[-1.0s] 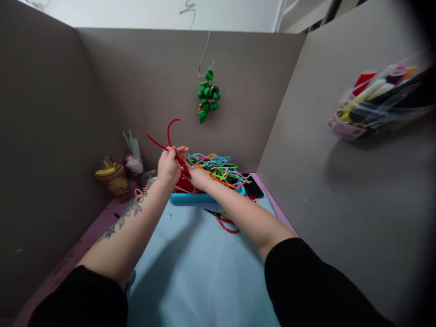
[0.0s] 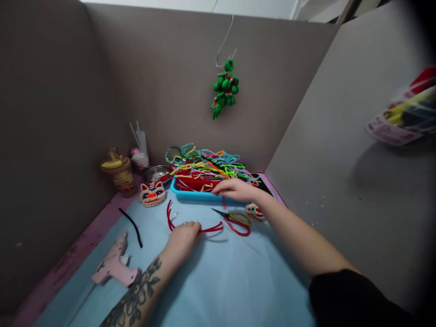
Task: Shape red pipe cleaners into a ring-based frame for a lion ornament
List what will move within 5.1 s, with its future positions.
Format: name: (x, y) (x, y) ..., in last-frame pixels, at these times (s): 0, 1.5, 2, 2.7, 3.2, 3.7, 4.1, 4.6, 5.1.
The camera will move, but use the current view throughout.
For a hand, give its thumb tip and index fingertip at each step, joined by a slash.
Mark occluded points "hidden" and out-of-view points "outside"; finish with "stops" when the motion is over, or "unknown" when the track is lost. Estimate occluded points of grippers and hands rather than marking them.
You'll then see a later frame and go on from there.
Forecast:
red pipe cleaner: (191, 230) (190, 238) (202, 223) (209, 218) (239, 190) (209, 215) (212, 214) (197, 225) (210, 253)
red pipe cleaner: (187, 231) (194, 242) (194, 246) (171, 230) (177, 279) (178, 220) (181, 223) stops
left hand: (196, 233)/(198, 233) (178, 215)/(178, 207) (189, 213)/(190, 217) (161, 202)/(164, 199) (159, 202)/(174, 185) (181, 228)/(183, 220) (212, 237)/(213, 227) (191, 210)/(190, 214) (207, 232)/(206, 237)
right hand: (220, 192)/(211, 193) (217, 251)/(218, 246) (229, 239)/(228, 240) (236, 234)/(235, 236) (255, 217)/(255, 217) (247, 231)/(245, 232) (244, 237)/(239, 237) (237, 237)/(230, 240) (234, 231)/(235, 227)

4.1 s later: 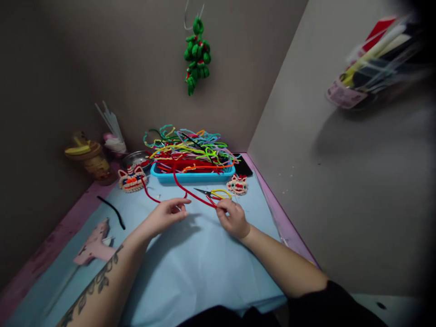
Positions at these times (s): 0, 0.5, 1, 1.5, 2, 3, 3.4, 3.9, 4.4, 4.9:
red pipe cleaner: (189, 193) (176, 204) (189, 227) (185, 219) (186, 191) (178, 196) (192, 190) (195, 191) (193, 190) (193, 198)
left hand: (189, 213)/(192, 204) (168, 190)/(169, 195) (186, 209)/(187, 215) (185, 212)/(183, 215) (179, 200)/(175, 189) (196, 216)/(199, 212) (200, 217)/(198, 219) (197, 219)/(198, 220) (197, 220)/(200, 217) (189, 212)/(194, 204)
right hand: (219, 209)/(215, 210) (214, 210)/(209, 214) (211, 205)/(213, 202) (213, 209)/(207, 212) (214, 204)/(212, 204) (205, 214)/(205, 215) (204, 219)/(205, 223) (202, 217)/(206, 221) (207, 215)/(208, 219) (209, 212)/(211, 215)

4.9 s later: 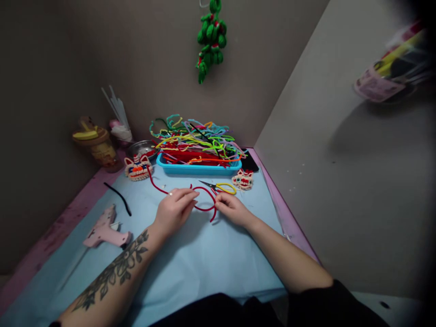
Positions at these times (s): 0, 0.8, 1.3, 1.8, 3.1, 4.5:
red pipe cleaner: (199, 189) (201, 225) (204, 223) (205, 228) (204, 230) (204, 234)
left hand: (195, 203)/(200, 195) (197, 198)/(197, 200) (198, 205)/(201, 203) (200, 207)/(205, 206) (205, 206)/(202, 206) (203, 209)/(202, 211)
right hand: (214, 204)/(217, 207) (214, 195)/(217, 199) (211, 205)/(205, 207) (210, 205)/(207, 206) (208, 205)/(209, 203) (208, 208)/(204, 208)

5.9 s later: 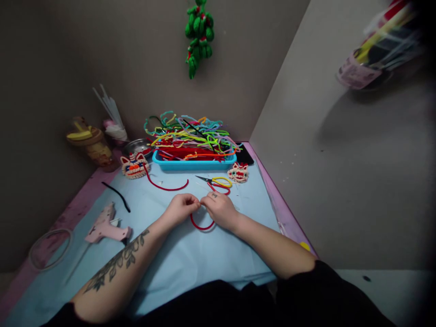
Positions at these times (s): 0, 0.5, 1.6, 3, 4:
red pipe cleaner: (202, 229) (200, 227) (202, 227) (199, 219) (201, 219)
left hand: (201, 205)/(199, 208) (199, 202)/(200, 202) (199, 203)/(199, 204) (193, 198)/(193, 201) (192, 201)/(193, 202)
right hand: (204, 203)/(201, 205) (205, 200)/(203, 203) (207, 201)/(203, 204) (209, 194)/(205, 189) (206, 198)/(203, 199)

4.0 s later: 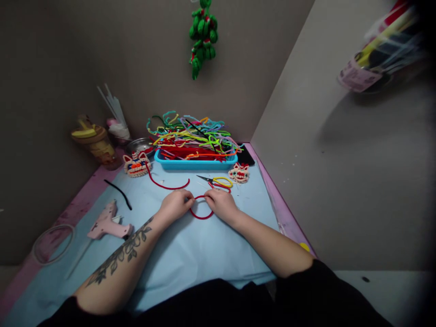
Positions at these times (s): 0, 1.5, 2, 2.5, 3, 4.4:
red pipe cleaner: (202, 218) (202, 219) (201, 226) (199, 222) (199, 222) (200, 228)
left hand: (193, 200)/(194, 201) (197, 199)/(197, 202) (196, 204)/(197, 205) (195, 200)/(196, 202) (199, 201)/(198, 203) (200, 201)/(202, 205)
right hand: (206, 197)/(204, 198) (207, 196)/(204, 196) (206, 196)/(205, 197) (204, 202)/(201, 203) (202, 204)/(202, 201) (207, 210)/(207, 213)

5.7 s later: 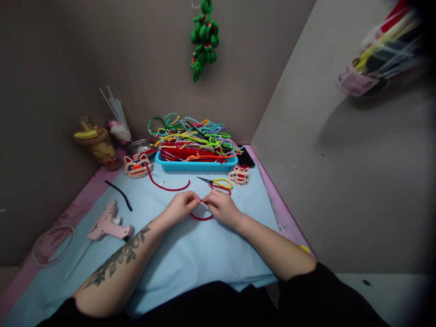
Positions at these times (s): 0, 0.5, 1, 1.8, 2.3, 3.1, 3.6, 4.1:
left hand: (199, 201)/(199, 205) (198, 201)/(200, 203) (200, 204)/(199, 208) (199, 201)/(201, 205) (199, 204)/(198, 208) (199, 204)/(198, 208) (196, 194)/(193, 198) (199, 200)/(197, 202)
right hand: (208, 202)/(203, 205) (204, 205)/(204, 205) (205, 202)/(207, 206) (205, 212)/(207, 211) (207, 201)/(206, 206) (206, 207)/(206, 210) (211, 189)/(208, 188) (207, 198)/(208, 200)

